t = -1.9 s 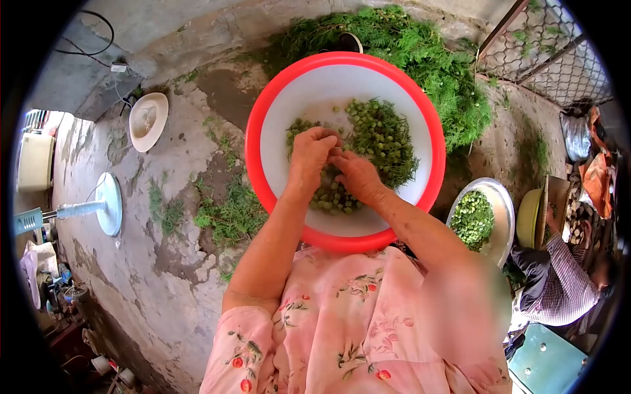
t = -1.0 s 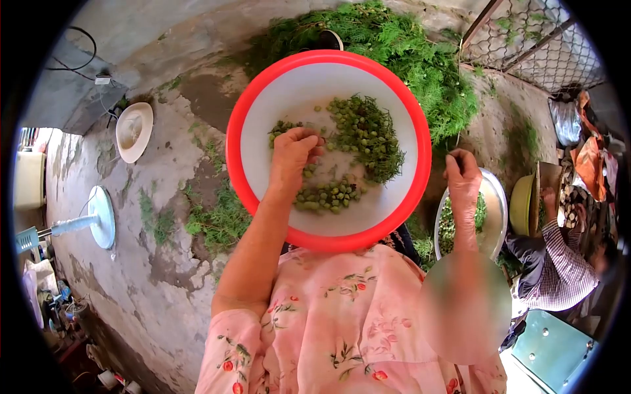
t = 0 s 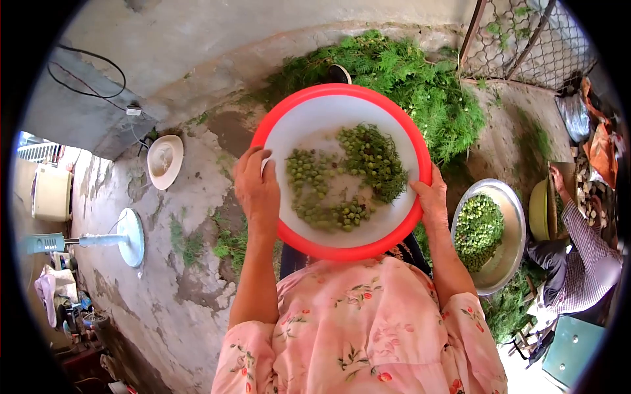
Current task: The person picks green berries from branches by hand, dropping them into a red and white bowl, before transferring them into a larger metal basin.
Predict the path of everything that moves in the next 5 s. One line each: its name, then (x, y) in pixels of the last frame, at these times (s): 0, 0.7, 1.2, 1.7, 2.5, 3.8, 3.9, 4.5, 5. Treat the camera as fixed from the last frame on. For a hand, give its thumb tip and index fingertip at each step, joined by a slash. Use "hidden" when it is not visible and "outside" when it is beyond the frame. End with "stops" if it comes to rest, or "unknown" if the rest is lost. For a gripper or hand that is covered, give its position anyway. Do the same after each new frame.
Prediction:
red and white plastic bowl: (340, 172) (338, 178) (331, 181) (331, 178) (335, 181) (347, 181) (348, 183) (346, 172) (346, 172)
left hand: (267, 164)/(267, 151) (262, 207)/(243, 179) (255, 220)/(229, 188) (257, 220)/(237, 188) (258, 209)/(241, 175) (338, 161)/(340, 149) (323, 159)/(326, 146) (290, 154)/(291, 146) (311, 161)/(312, 157)
right hand: (413, 179)/(421, 159) (438, 178)/(442, 155) (449, 170)/(452, 148) (461, 173)/(468, 149) (489, 181)/(494, 158) (450, 188)/(464, 164) (439, 186)/(444, 166) (369, 198)/(363, 197) (352, 168)/(356, 164)

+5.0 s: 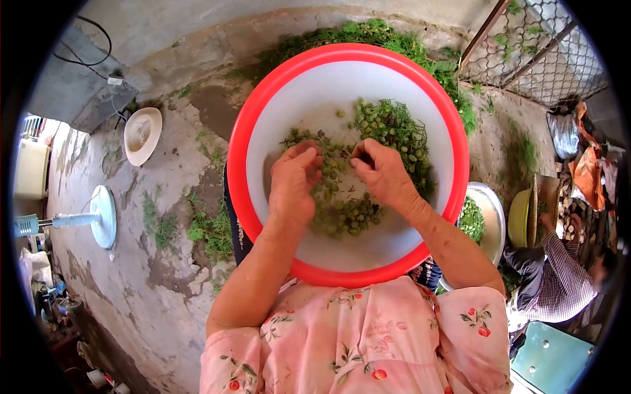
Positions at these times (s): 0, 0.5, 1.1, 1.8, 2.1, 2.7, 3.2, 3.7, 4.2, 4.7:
small bunch of green sprigs: hidden hidden (363, 159) (340, 162) (333, 164) (335, 164) (335, 167) (334, 165) (314, 165) (302, 162)
left hand: (311, 148)/(312, 142) (288, 141)/(300, 141) (295, 141)/(305, 143) (312, 145)/(325, 149) (321, 142)/(331, 145) (327, 146)/(332, 145) (334, 154)/(335, 153) (330, 154)/(329, 154) (312, 143)/(312, 143) (292, 135)/(299, 144)
right hand: (355, 160)/(359, 156) (348, 149)/(338, 137) (369, 155)/(361, 141) (343, 156)/(343, 150) (341, 157)/(335, 145) (342, 170)/(340, 154) (342, 161)/(340, 156) (342, 153)/(337, 151) (351, 149)/(346, 144) (364, 167)/(366, 164)

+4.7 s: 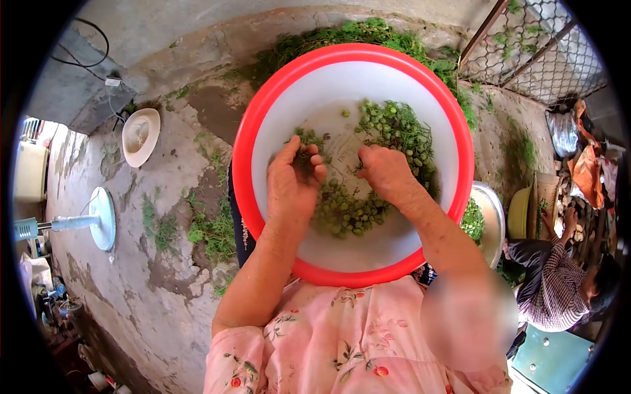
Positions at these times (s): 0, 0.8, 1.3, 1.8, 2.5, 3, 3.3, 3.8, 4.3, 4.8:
small bunch of green sprigs: (304, 164) (316, 164) (311, 172) (308, 174) (295, 183) (304, 207) stops
left hand: (293, 136)/(300, 146) (302, 146)/(312, 151) (298, 149)/(303, 152) (299, 151)/(298, 148) (284, 165)/(286, 157) (298, 187)/(301, 180) stops
right hand: (365, 168)/(368, 165) (338, 148)/(331, 141) (334, 146)/(335, 141) (326, 142)/(301, 125) (312, 156)/(309, 144) (307, 148)/(302, 135) (314, 164)/(305, 148) (321, 155)/(305, 137) (316, 149)/(314, 140) (308, 160)/(308, 155)

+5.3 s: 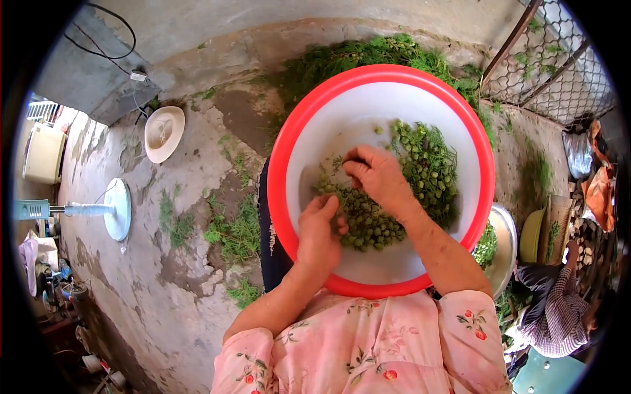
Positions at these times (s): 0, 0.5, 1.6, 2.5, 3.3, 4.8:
small bunch of green sprigs: (335, 224) (335, 214) (359, 169) (369, 166) hidden hidden
left hand: (332, 196)/(336, 193) (325, 187)/(340, 188) (363, 148)/(360, 142) (369, 142)/(371, 141) (246, 128)/(233, 107) (371, 152)/(370, 148)
right hand: (347, 165)/(345, 166) (341, 199)/(339, 193) (393, 153)/(391, 151) (394, 148)/(391, 150) (389, 162)/(380, 148) (390, 155)/(385, 156)

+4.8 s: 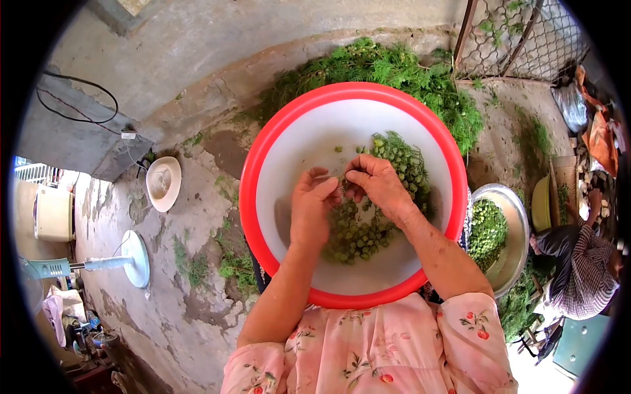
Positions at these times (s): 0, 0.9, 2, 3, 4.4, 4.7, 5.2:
left hand: (329, 175)/(329, 171) (341, 182)/(342, 180) (330, 178)/(331, 175) (324, 178)/(326, 173) (324, 182)/(326, 176) stops
right hand: (349, 173)/(346, 175) (361, 160)/(355, 159) (357, 168)/(359, 157) (369, 167)/(366, 164) (377, 165)/(371, 155) (366, 167)/(363, 163) (383, 154)/(381, 148)

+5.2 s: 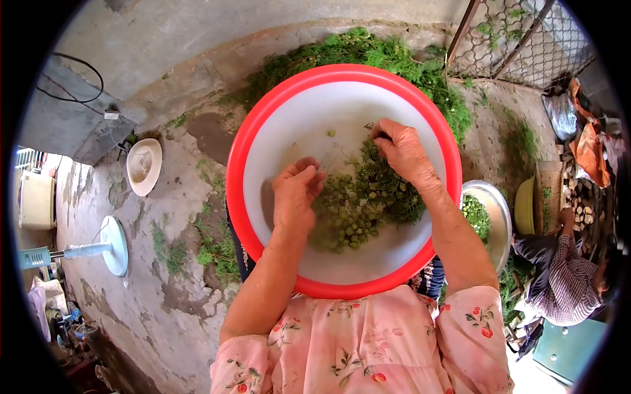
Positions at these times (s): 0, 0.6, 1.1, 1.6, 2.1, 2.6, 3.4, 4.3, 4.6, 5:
green berry sprig: hidden (372, 163) (344, 158) (342, 170) (357, 159) (354, 160) (383, 148) hidden hidden hidden
left hand: (311, 165)/(311, 160) (320, 167)/(323, 163) (333, 163)/(337, 155) (335, 166)/(339, 163) (315, 156)/(322, 155) (334, 166)/(342, 165) (327, 171)/(331, 160) (346, 179)/(348, 170) (350, 176)/(351, 165) (347, 173)/(348, 174)
right hand: (375, 140)/(374, 133) (374, 160)/(369, 153) (353, 158)/(348, 158) (344, 169)/(343, 170) (364, 150)/(356, 147) (366, 149)/(361, 148) (383, 139)/(378, 140) (356, 172)/(355, 167) (354, 168)/(351, 166) (350, 170)/(348, 172)

